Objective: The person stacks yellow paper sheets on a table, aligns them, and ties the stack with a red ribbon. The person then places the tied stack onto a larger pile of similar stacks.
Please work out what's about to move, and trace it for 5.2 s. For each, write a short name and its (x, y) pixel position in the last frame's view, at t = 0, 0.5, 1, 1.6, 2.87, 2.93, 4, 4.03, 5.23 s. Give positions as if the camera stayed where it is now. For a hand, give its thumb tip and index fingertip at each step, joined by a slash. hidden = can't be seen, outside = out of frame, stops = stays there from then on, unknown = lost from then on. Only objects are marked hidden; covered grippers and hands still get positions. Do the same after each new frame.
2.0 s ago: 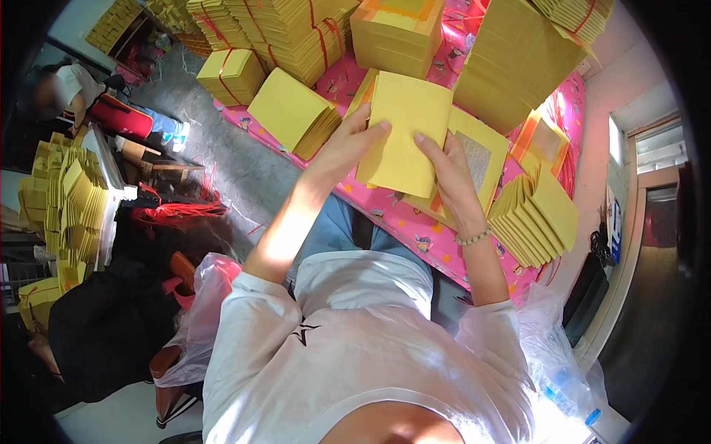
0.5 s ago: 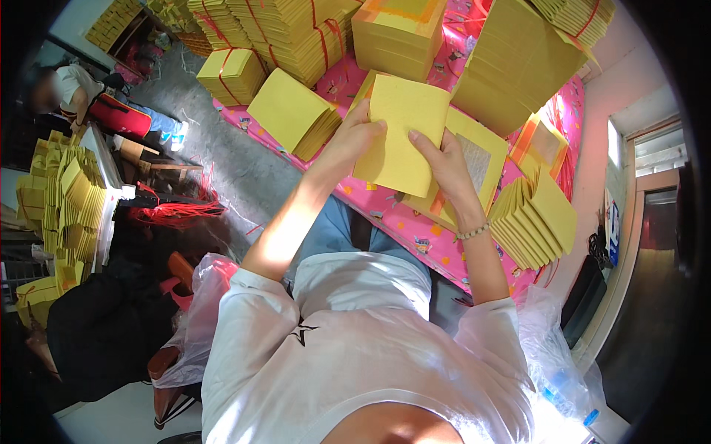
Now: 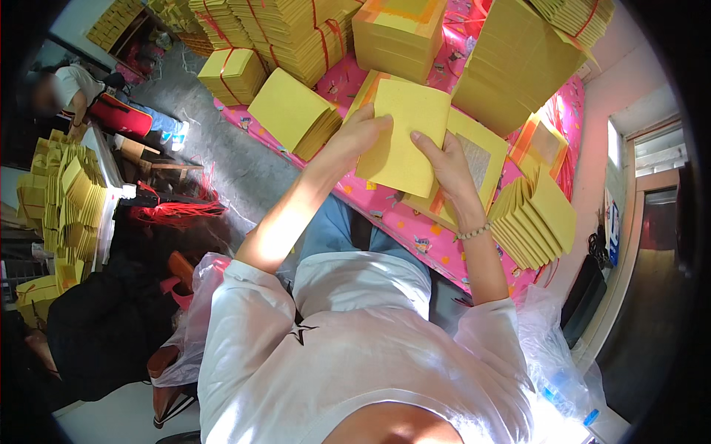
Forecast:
yellow joss paper sheets: (404, 135) (404, 141) (408, 138) (399, 155) (355, 162) (349, 158) (283, 127) (280, 122) (286, 107)
left hand: (391, 117)/(396, 111) (393, 119)/(396, 120) (387, 121)/(388, 109) (377, 141)/(380, 119) (333, 150)/(335, 133) (327, 149)/(329, 132) (265, 135)/(269, 123) (262, 128)/(267, 118) (273, 111)/(268, 94)
right hand: (415, 133)/(409, 126) (415, 135)/(409, 129) (415, 141)/(412, 127) (425, 139)/(417, 136) (380, 186)/(374, 185) (378, 189)/(373, 190) (378, 162)/(373, 152) (380, 162)/(376, 152) (394, 170)/(397, 168)

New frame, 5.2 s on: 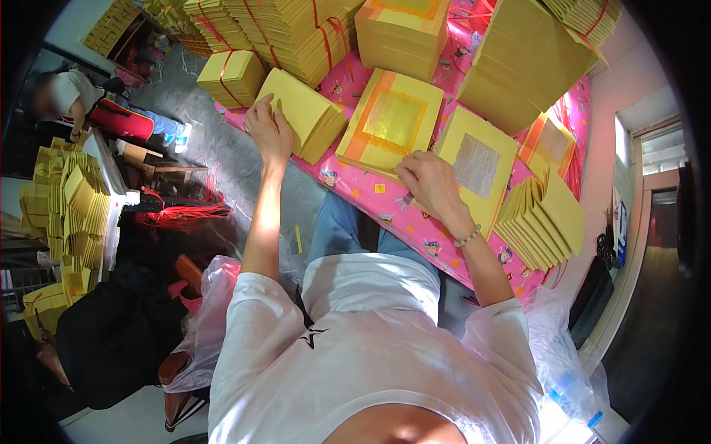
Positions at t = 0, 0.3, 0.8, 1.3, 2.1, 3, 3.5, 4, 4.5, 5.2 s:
yellow joss paper sheets: (392, 120) (394, 121) (396, 119) (403, 115) (414, 142) (413, 142) (413, 137) (420, 138) (434, 150) (415, 173)
left hand: (278, 113)/(271, 96) (285, 122)/(282, 105) (352, 164)/(341, 141) (368, 147)/(380, 132) (376, 148)/(368, 125) (395, 141)/(397, 115) (400, 119)/(406, 116) (404, 120)/(408, 111) (408, 137)/(404, 117) (394, 151)/(396, 136)
right hand: (403, 173)/(406, 170) (405, 165)/(409, 166) (406, 162)/(409, 164) (408, 154)/(414, 144) (407, 163)/(414, 131) (417, 152)/(420, 130) (429, 132)/(421, 123) (428, 143)/(434, 121) (433, 164)/(443, 133) (441, 144)/(435, 134)

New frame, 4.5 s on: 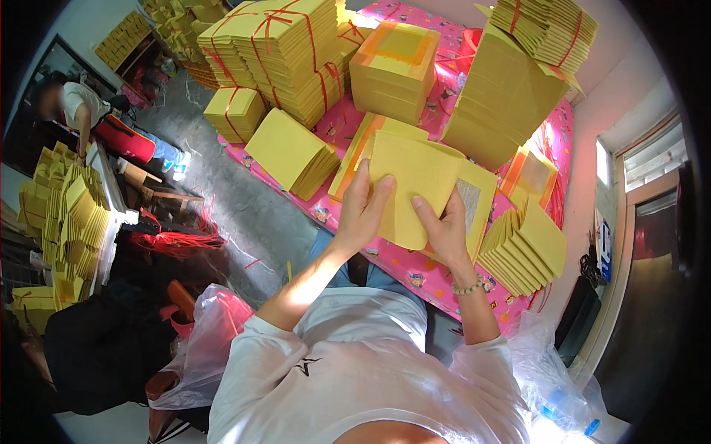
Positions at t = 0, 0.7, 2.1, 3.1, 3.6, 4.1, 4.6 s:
yellow joss paper sheets: (412, 186) (405, 212) (342, 195) (280, 143) (285, 147) (294, 144) (290, 148)
yellow joss paper sheets: (380, 127) (380, 127) (380, 127) (380, 127) (380, 127) (380, 127) (379, 157)
left hand: (391, 176)/(389, 158) (379, 189)/(382, 175) (319, 190)/(318, 174) (265, 146)/(264, 139) (275, 150)/(265, 144) (311, 140)/(295, 122) (303, 137)/(291, 119)
right hand: (415, 200)/(424, 171) (422, 182)/(417, 173) (371, 232)/(368, 232) (372, 179)/(373, 170) (381, 217)/(385, 193) (383, 214)/(389, 203) (386, 202)/(391, 203)

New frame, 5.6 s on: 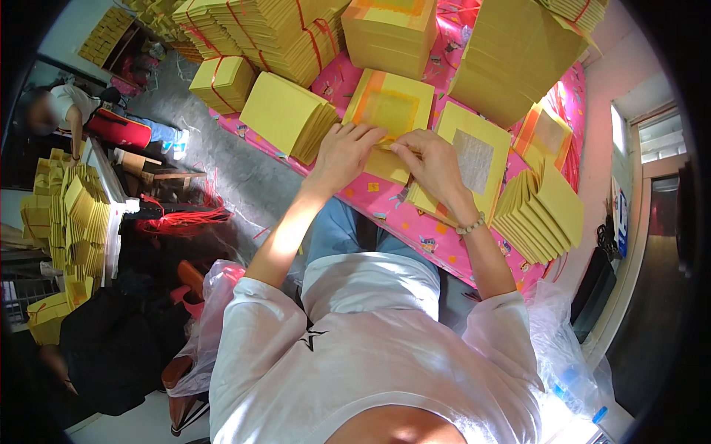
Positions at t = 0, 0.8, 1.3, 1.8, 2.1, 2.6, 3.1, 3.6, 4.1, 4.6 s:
yellow joss paper sheets: (389, 113) (398, 146) (404, 146) (410, 138) (409, 137) (413, 136) (415, 143) (408, 151) (391, 159) (369, 185)
left hand: (371, 149)/(380, 133) (376, 154)/(374, 133) (386, 154)/(366, 124) (387, 128)/(393, 111) (389, 124)/(395, 116) (393, 126)/(397, 110) (388, 138)/(388, 117) (381, 143)/(382, 124) (369, 145)/(374, 128) (345, 172)/(348, 154)
right hand: (397, 148)/(403, 143) (404, 169)/(407, 133) (409, 163)/(412, 134) (421, 141)/(419, 126) (422, 136)/(415, 128) (419, 147)/(424, 121) (417, 157)/(422, 127) (420, 154)/(419, 130) (425, 136)/(415, 134) (389, 190)/(383, 185)

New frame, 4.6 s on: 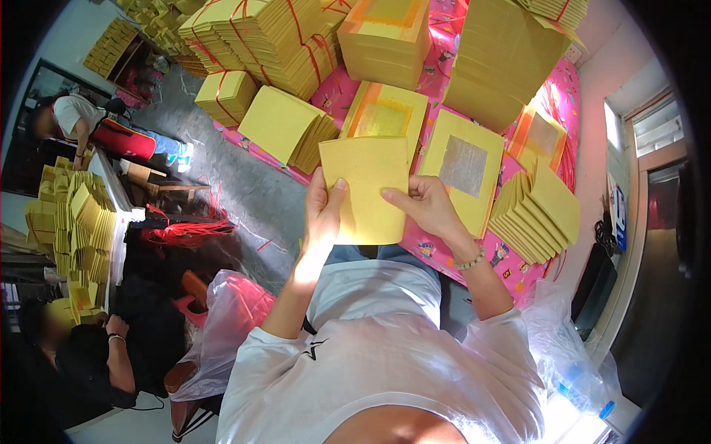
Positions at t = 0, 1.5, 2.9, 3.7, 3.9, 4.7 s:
yellow joss paper sheets: (367, 191) (304, 190) (282, 122) (278, 126) stops
left hand: (343, 179)/(345, 161) (285, 196)/(285, 181) (297, 112)/(288, 95) (285, 111)/(274, 95) (282, 112)/(273, 97) (332, 162)/(339, 148)
right hand: (386, 195)/(380, 191) (352, 213)/(359, 217) (322, 115)/(329, 113) (390, 181)/(395, 171) (391, 174)/(397, 173) (391, 170)/(396, 168)

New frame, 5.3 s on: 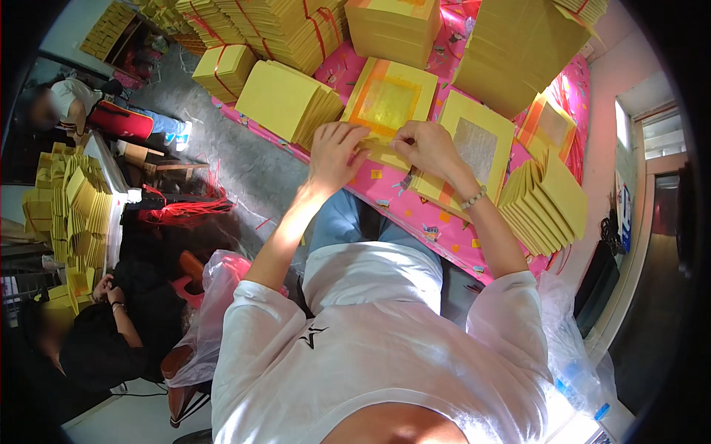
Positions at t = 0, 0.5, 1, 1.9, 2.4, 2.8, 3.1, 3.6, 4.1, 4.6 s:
yellow joss paper sheets: (388, 107) (397, 109) (422, 131) (418, 133) (418, 134) (418, 134) (412, 136) (405, 134) (402, 147) (370, 148)
left hand: (359, 143)/(367, 129) (374, 125)/(378, 110) (388, 137)/(373, 108) (397, 134)/(396, 105) (395, 134)/(391, 103) (394, 126)/(392, 101) (390, 120)/(392, 101) (387, 114)/(391, 99) (383, 131)/(385, 113) (349, 131)/(351, 119)
right hand: (396, 146)/(401, 145) (425, 112)/(445, 92) (423, 152)/(420, 128) (422, 145)/(428, 117) (422, 142)/(428, 116) (421, 145)/(428, 116) (427, 131)/(427, 114) (423, 114)/(417, 109) (440, 113)/(434, 111) (397, 142)/(393, 144)

